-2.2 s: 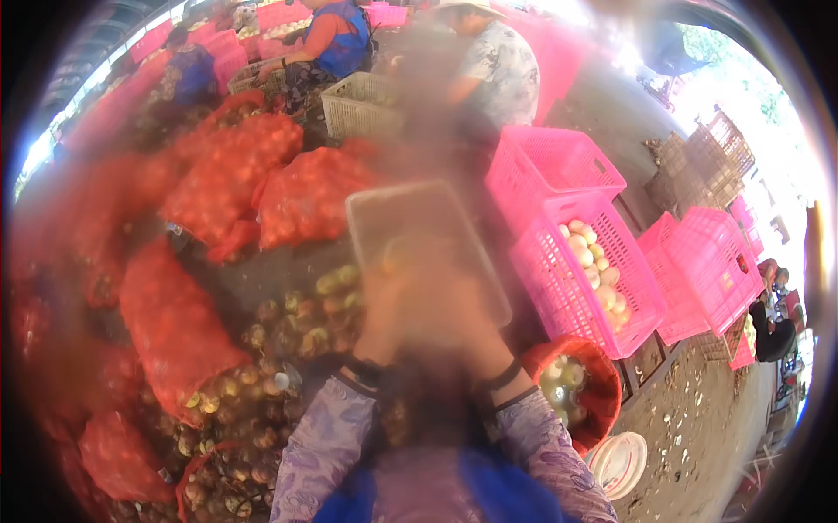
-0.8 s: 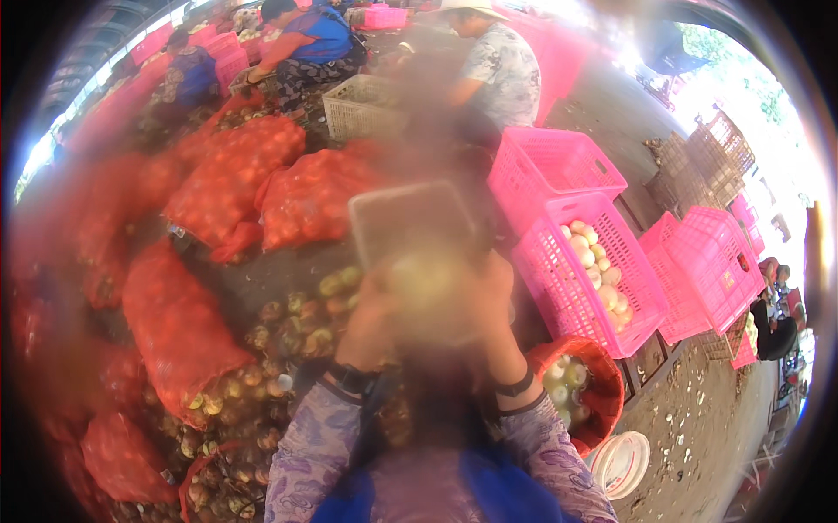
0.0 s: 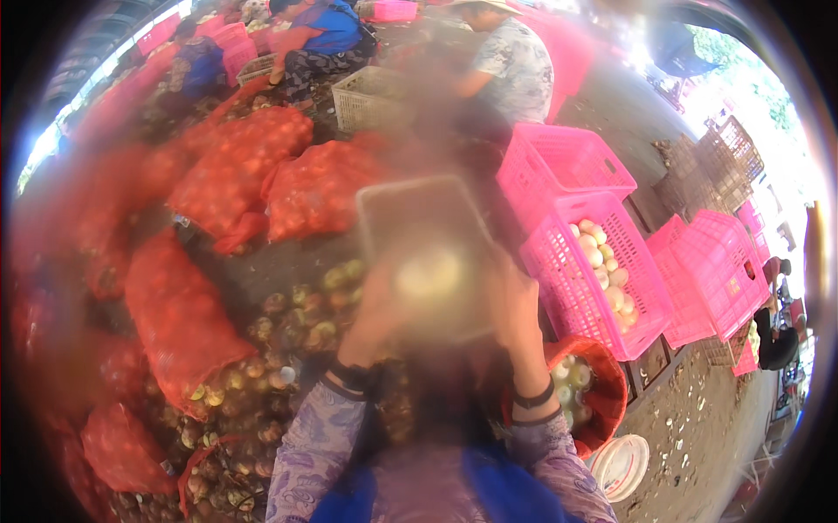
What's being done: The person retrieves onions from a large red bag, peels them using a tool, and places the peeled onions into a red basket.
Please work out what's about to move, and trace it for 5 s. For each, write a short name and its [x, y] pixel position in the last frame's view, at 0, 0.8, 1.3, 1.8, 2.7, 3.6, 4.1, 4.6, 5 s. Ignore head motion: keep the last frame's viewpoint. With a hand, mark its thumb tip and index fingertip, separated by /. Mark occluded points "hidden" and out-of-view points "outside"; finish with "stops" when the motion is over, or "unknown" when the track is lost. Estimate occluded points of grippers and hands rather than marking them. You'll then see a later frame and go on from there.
pale yellow onion: [428, 273] [425, 264] [426, 271] [427, 274] [432, 281] [445, 293] [440, 291] [454, 291] [450, 292]
left hand: [434, 297]/[425, 235] [413, 284]/[419, 252] [419, 277]/[430, 253] [432, 290]/[427, 252] [429, 293]/[430, 258] [444, 307]/[443, 265] [449, 309]/[450, 264] [454, 310]/[456, 262] [456, 304]/[455, 265]
right hand: [487, 267]/[486, 241] [454, 289]/[455, 268] [457, 279]/[453, 258] [467, 285]/[472, 254] [460, 280]/[468, 250] [478, 288]/[480, 269] [484, 291]/[479, 265] [479, 291]/[476, 270] [477, 300]/[480, 274]

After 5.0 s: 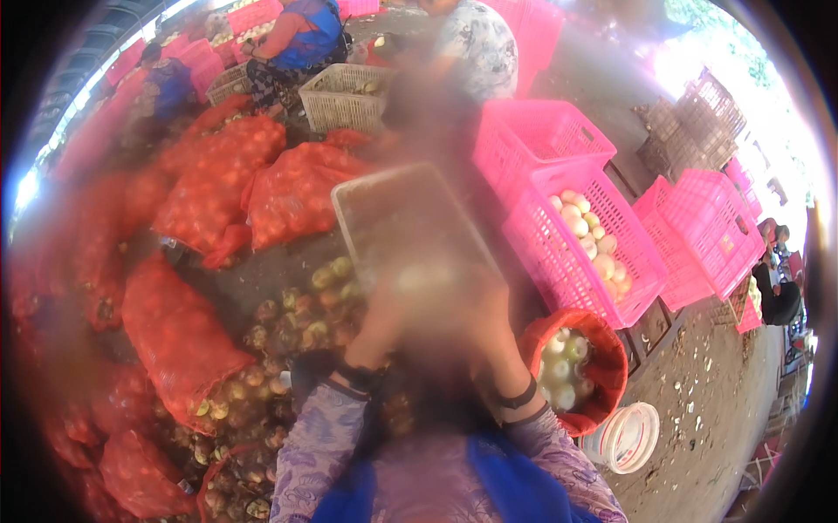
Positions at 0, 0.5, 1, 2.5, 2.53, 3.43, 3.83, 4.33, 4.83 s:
pale yellow onion: [426, 278] [422, 281] [414, 275] [423, 286] [423, 286] [387, 251] [387, 253] [387, 258] [394, 268]
left hand: [433, 289]/[429, 250] [439, 291]/[434, 254] [433, 287]/[427, 249] [438, 292]/[423, 244] [438, 292]/[424, 244] [391, 254]/[392, 228] [407, 259]/[375, 226] [407, 268]/[388, 224] [402, 283]/[395, 232]
right hand: [449, 284]/[449, 256] [448, 289]/[445, 263] [460, 276]/[463, 252] [454, 291]/[451, 279] [454, 291]/[451, 280] [441, 296]/[442, 263] [444, 282]/[443, 257] [463, 287]/[455, 280] [452, 261]/[449, 250]

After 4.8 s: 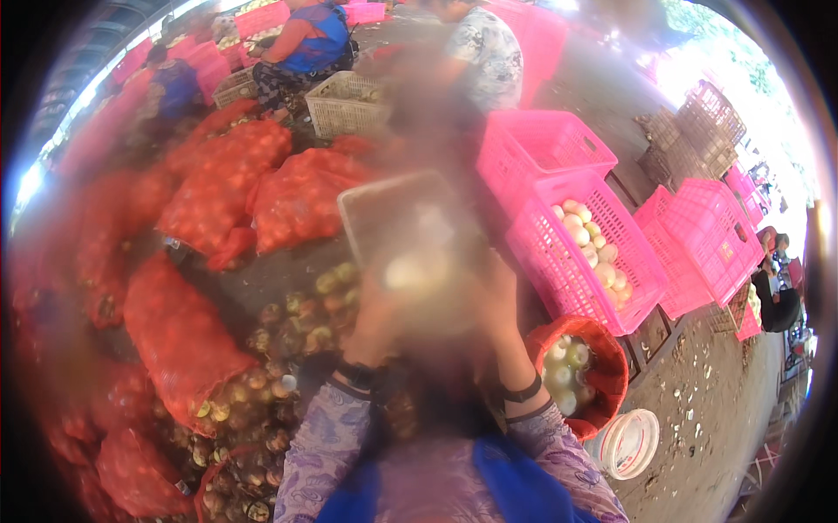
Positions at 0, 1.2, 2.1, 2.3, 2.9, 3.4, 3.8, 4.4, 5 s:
pale yellow onion: [410, 272] [426, 278] [417, 271] [414, 267] [379, 265] [362, 258] [374, 251] stops
left hand: [418, 286]/[411, 237] [441, 289]/[431, 252] [424, 278]/[414, 244] [411, 259]/[409, 235] [370, 256]/[386, 238] [365, 246]/[371, 229] [345, 243]/[372, 230] [355, 243]/[378, 235] [403, 279]/[374, 233]
right hand: [467, 266]/[464, 256] [446, 288]/[461, 253] [441, 273]/[458, 233] [465, 259]/[472, 244] [472, 257]/[469, 223] [442, 264]/[442, 249] [429, 283]/[416, 254] [437, 292]/[427, 260] [433, 287]/[426, 254]

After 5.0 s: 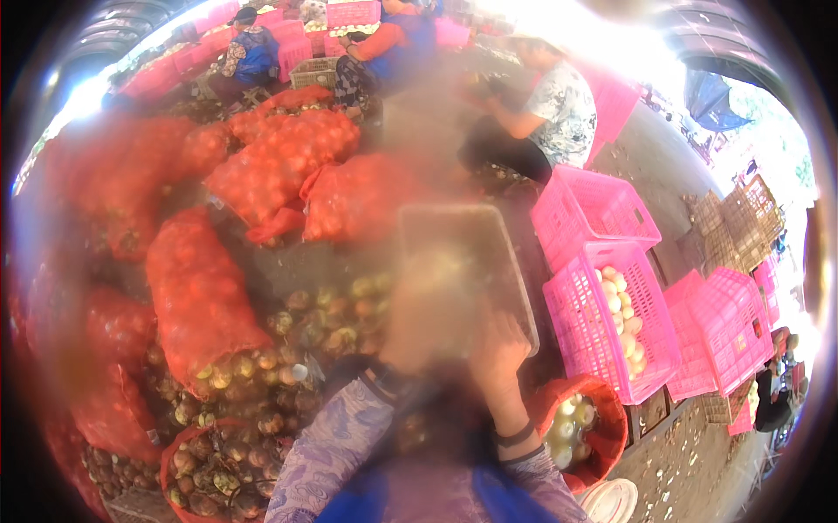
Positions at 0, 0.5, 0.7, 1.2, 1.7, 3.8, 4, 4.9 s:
pale yellow onion: [436, 272] [427, 272] [432, 271] [437, 275] [458, 292] [469, 292] [459, 292] [458, 299]
left hand: [457, 304]/[441, 255] [436, 266]/[418, 248] [444, 270]/[421, 244] [451, 280]/[429, 243] [460, 313]/[458, 256] [459, 306]/[463, 277] [451, 308]/[452, 285] [420, 273]/[448, 267]
right hand: [480, 318]/[483, 286] [471, 318]/[474, 296] [475, 324]/[472, 305] [489, 323]/[478, 321] [501, 305]/[491, 304] [490, 303]/[498, 280] [485, 303]/[492, 279] [480, 303]/[491, 278]

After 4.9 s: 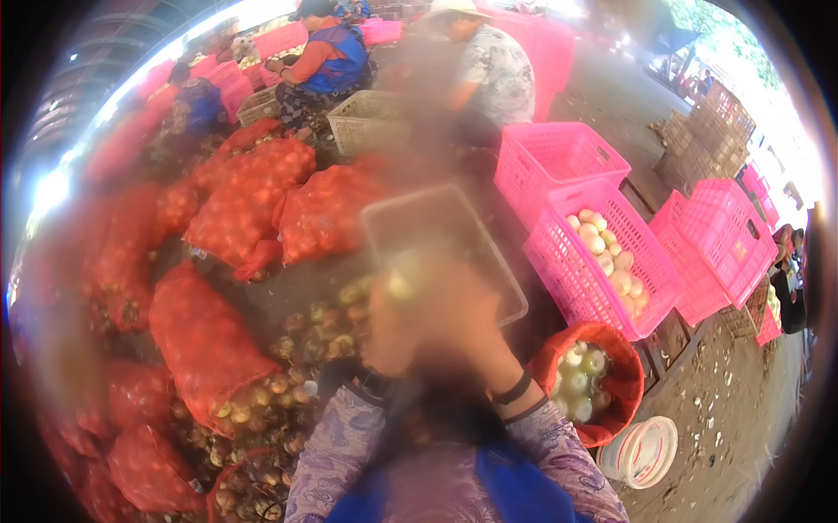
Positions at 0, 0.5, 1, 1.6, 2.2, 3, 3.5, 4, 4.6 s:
pale yellow onion: [405, 277] [421, 273] [474, 296] [613, 387] hidden hidden hidden hidden hidden
left hand: [375, 263]/[404, 251] [424, 271]/[426, 255] [436, 277]/[450, 269] [480, 311]/[486, 290] [248, 484]/[245, 480] [335, 489]/[334, 492] [346, 473]/[339, 475] [304, 493]/[304, 484] [308, 480]/[298, 473]
right hand: [441, 277]/[445, 250] [475, 268]/[468, 262] [527, 298]/[529, 288] [465, 303]/[474, 294] [469, 272]/[480, 263] [469, 278]/[469, 262] [462, 276]/[464, 263] [451, 279]/[448, 269] [476, 266]/[474, 256]

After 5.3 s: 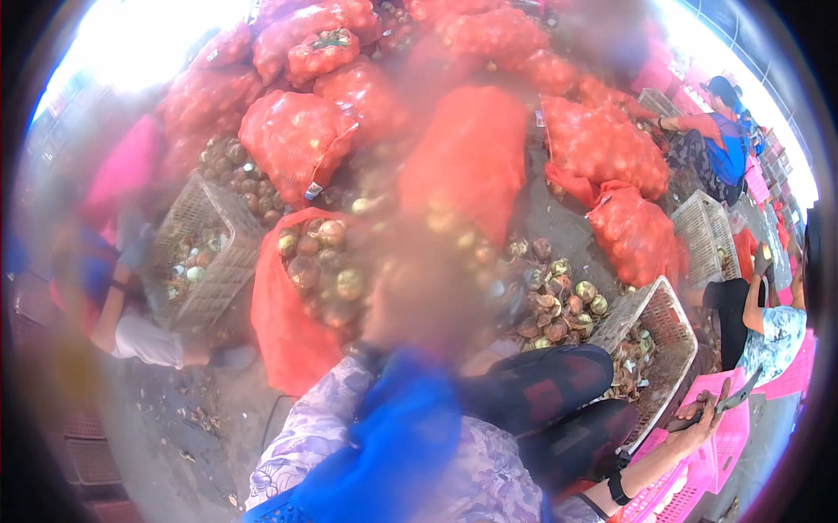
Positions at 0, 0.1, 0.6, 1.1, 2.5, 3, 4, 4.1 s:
peeling knife: [724, 403] [727, 396] [723, 366] [715, 392] hidden hidden hidden hidden
brown-skinned onion: hidden hidden [669, 322] [700, 356] [681, 342] [690, 354] stops
left hand: [396, 269]/[419, 260] [420, 260]/[444, 252] [668, 294]/[681, 287] [701, 358]/[712, 350] [690, 319]/[693, 328] [699, 323]/[706, 332] [704, 347]/[709, 339] [704, 347]/[708, 339]
right hand: [711, 395]/[723, 383] [712, 390]/[728, 374] [679, 365]/[696, 348] [688, 385]/[706, 370] [664, 417]/[665, 402] [637, 392]/[643, 381] [683, 384]/[691, 376] [681, 382]/[688, 375]

